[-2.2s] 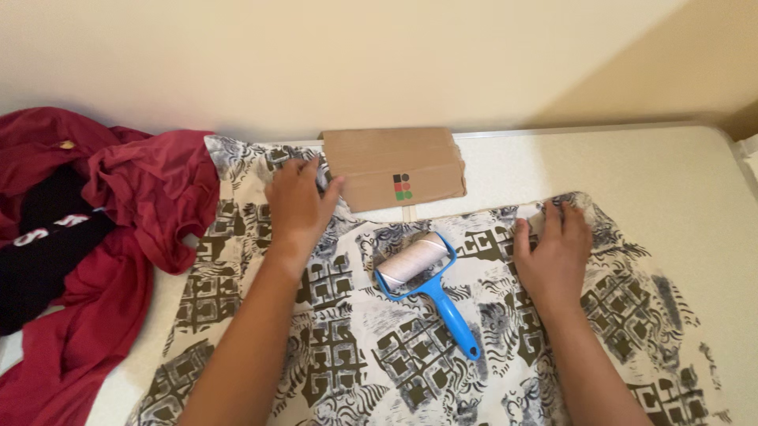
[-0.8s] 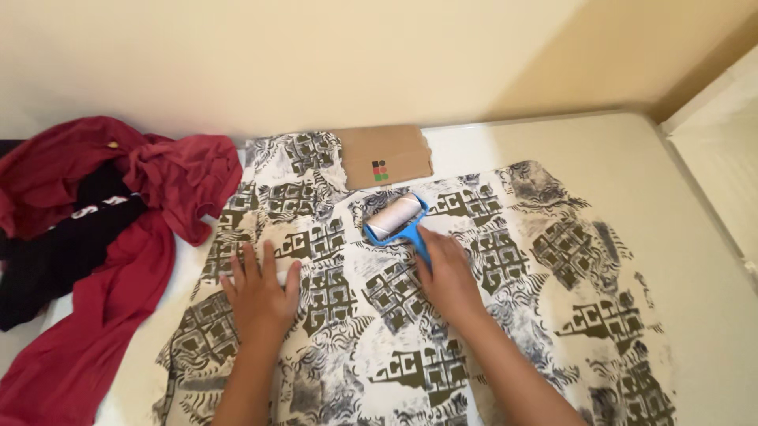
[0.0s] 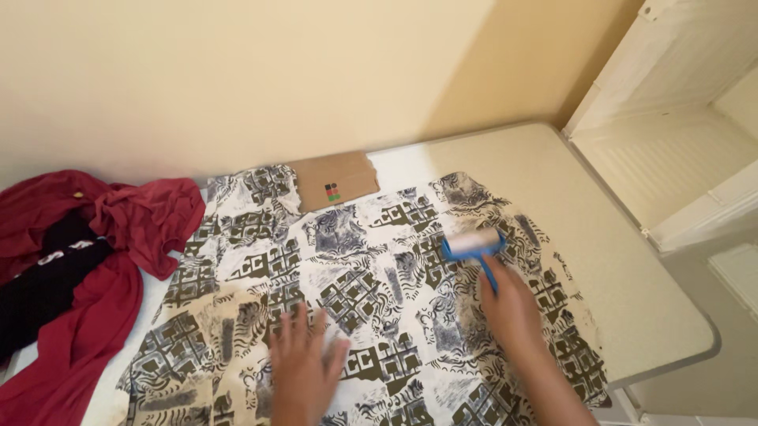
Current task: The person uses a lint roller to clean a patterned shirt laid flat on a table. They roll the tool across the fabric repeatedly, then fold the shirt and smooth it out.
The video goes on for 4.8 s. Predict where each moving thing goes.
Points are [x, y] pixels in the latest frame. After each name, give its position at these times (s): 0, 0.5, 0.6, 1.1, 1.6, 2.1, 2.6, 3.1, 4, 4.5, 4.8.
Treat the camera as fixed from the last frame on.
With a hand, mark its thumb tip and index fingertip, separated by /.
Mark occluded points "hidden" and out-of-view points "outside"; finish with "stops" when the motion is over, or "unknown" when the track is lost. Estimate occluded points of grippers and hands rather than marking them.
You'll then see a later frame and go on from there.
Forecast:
blue-handled lint roller: [477, 253] [489, 260] [511, 298] [505, 251] [510, 258] [537, 295] [500, 206] [553, 318] [553, 306] [545, 283] [530, 239]
left hand: [344, 340]/[321, 306] [350, 346]/[328, 311] [350, 348]/[329, 313] [351, 348]/[329, 313] [350, 344]/[328, 310] [351, 345]/[330, 309] [348, 344]/[327, 308] [414, 329]/[399, 293] [421, 338]/[404, 303] stops
right hand: [482, 275]/[487, 256] [501, 284]/[502, 261] [523, 326]/[524, 301] [513, 271]/[514, 251] [521, 282]/[523, 261] [552, 326]/[554, 302] [508, 224]/[511, 206] [567, 352]/[572, 324] [567, 323]/[568, 307] [559, 299]/[558, 284] [542, 254]/[544, 242]

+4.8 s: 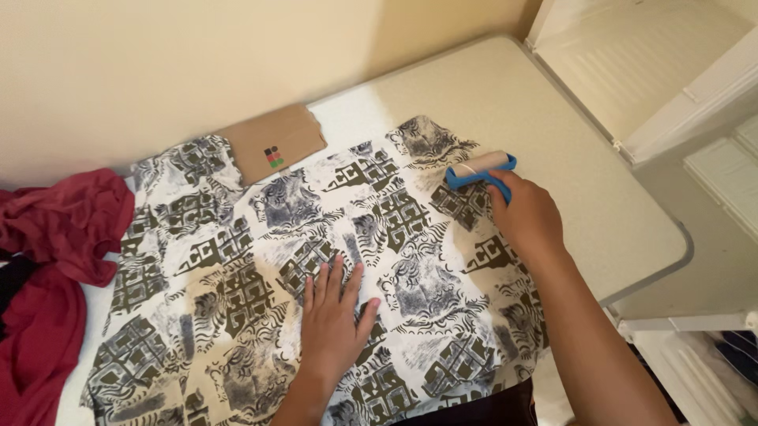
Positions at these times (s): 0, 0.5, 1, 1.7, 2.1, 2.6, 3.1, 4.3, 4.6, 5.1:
blue-handled lint roller: [483, 174] [511, 220] [518, 251] [465, 184] [510, 264] [495, 228] [488, 293] [486, 299] [375, 274] [385, 267]
left hand: [375, 299]/[357, 263] [431, 315]/[412, 273] [433, 320]/[414, 278] [432, 319]/[414, 276] [430, 318]/[414, 274] [430, 319]/[413, 275] [430, 317]/[410, 272] [391, 340]/[382, 301] [285, 316]/[264, 288] [237, 320]/[213, 297]
right hand: [493, 189]/[495, 175] [518, 249]/[524, 227] [533, 288]/[533, 261] [473, 200]/[477, 184] [525, 292]/[527, 268] [504, 248]/[507, 229] [503, 327]/[509, 295] [501, 331]/[504, 305] [396, 299]/[391, 276] [408, 286]/[402, 263]

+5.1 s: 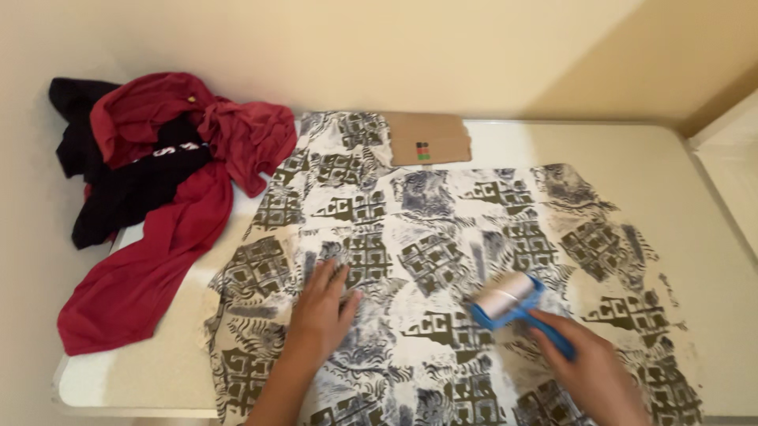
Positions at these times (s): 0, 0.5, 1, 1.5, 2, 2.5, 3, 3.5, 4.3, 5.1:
blue-handled lint roller: [515, 309] [442, 290] [376, 259] [411, 278] [312, 259] [416, 284] [272, 277] [341, 291] [242, 277] [291, 280]
white and olive patterned shirt: [435, 263] [435, 263] [435, 263] [435, 263] [435, 263] [435, 263] [421, 256] [416, 258] [414, 265] [401, 265]
left hand: [360, 294]/[343, 265] [301, 265]/[281, 241] [291, 266]/[272, 242] [252, 282]/[234, 256] [249, 284]/[219, 257] [204, 272]/[197, 257] [200, 297]/[188, 295] [195, 295]/[190, 294] [197, 295]/[191, 291] [197, 295]/[195, 288]
right hand: [537, 337]/[534, 313] [468, 309]/[460, 288] [394, 278]/[386, 256] [436, 296]/[424, 272] [335, 271]/[324, 251] [444, 301]/[430, 278] [296, 284]/[283, 268] [371, 303]/[355, 284] [265, 285]/[253, 271] [319, 291]/[305, 271]

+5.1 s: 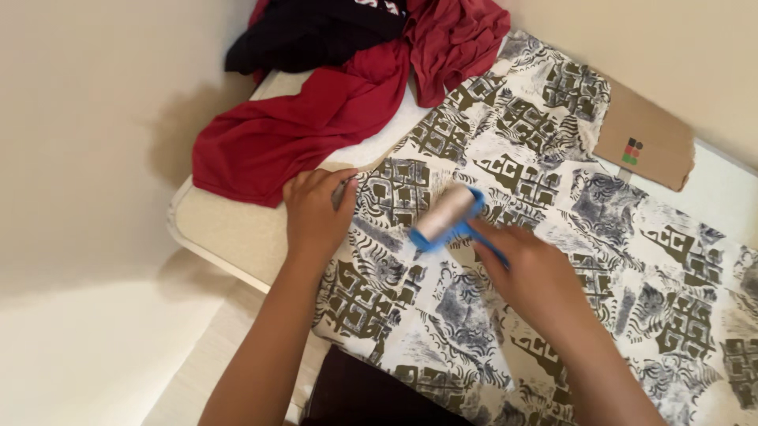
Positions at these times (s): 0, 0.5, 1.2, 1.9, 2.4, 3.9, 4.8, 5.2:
blue-handled lint roller: [455, 225] [456, 233] [491, 232] [520, 327] [512, 269] [535, 267] [580, 337] [691, 288]
left hand: [354, 184]/[353, 175] [349, 185]/[347, 175] [408, 240]/[402, 206] [403, 244]/[398, 211] [406, 245]/[400, 213] [450, 203]/[447, 179] [459, 176]/[462, 147] [547, 175]/[551, 148]
right hand: [481, 253]/[473, 224] [478, 260]/[470, 231] [499, 263]/[504, 237] [531, 365]/[535, 327] [521, 289]/[526, 271] [544, 301]/[551, 273] [590, 374]/[607, 342] [687, 318]/[714, 307]

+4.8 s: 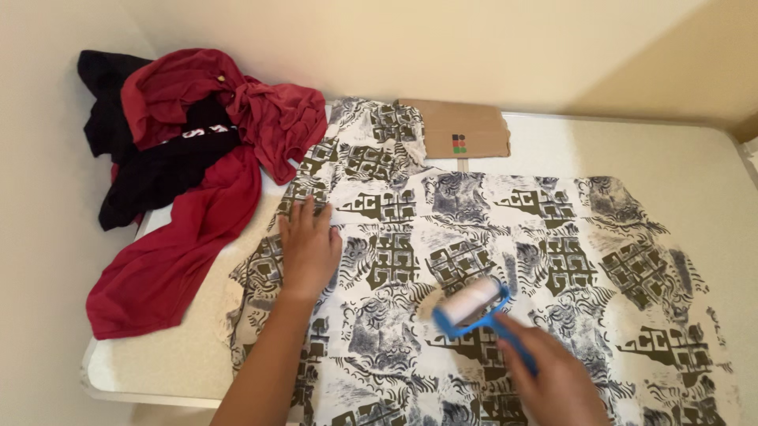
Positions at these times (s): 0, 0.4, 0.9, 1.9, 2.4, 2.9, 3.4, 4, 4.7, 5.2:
blue-handled lint roller: [480, 316] [541, 231] [580, 205] [602, 191] [514, 263] [531, 312] [539, 302] [611, 403] [618, 328] [662, 386]
white and olive patterned shirt: [462, 266] [462, 266] [450, 277] stops
left hand: [337, 227]/[329, 202] [406, 193]/[399, 171] [421, 169]/[417, 165] [424, 165]/[418, 143] [374, 207]/[350, 179] [416, 253]/[394, 216] [414, 319]/[395, 275] [492, 349]/[483, 307] [525, 380]/[514, 326] [524, 382]/[512, 328]
right hand: [499, 344]/[501, 309] [549, 257]/[564, 238] [579, 227]/[599, 211] [603, 218]/[622, 198] [526, 295]/[530, 267] [543, 344]/[550, 316] [547, 329]/[554, 301] outside/[633, 413] [622, 365]/[633, 341] outside/[682, 403]

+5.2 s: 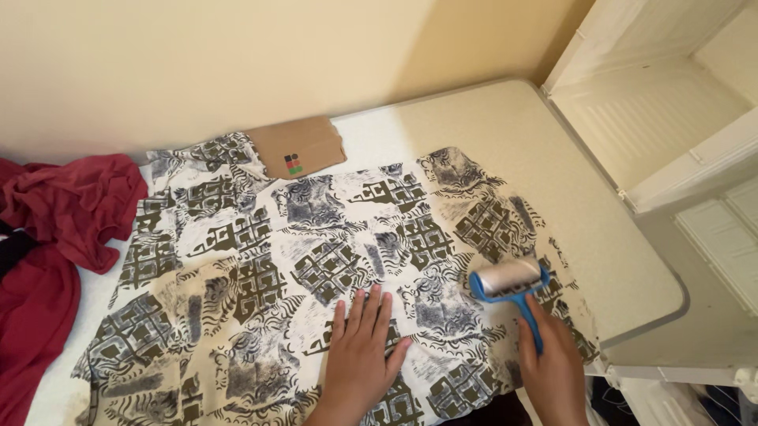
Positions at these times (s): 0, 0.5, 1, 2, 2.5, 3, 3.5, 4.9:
blue-handled lint roller: [513, 290] [503, 240] [515, 237] [515, 244] [543, 313] [532, 262] [571, 325] [557, 278]
left hand: [407, 339]/[384, 295] [411, 345]/[386, 300] [407, 342]/[382, 296] [430, 341]/[408, 299] [428, 327]/[408, 306] [430, 338]/[406, 302] [465, 301]/[437, 264] [485, 236]/[481, 205]
right hand: [522, 326]/[530, 297] [511, 268]/[519, 244] [529, 263]/[534, 239] [520, 268]/[525, 247] [552, 345]/[556, 318] [538, 291]/[541, 266] [579, 361]/[587, 336] [566, 312]/[571, 287]

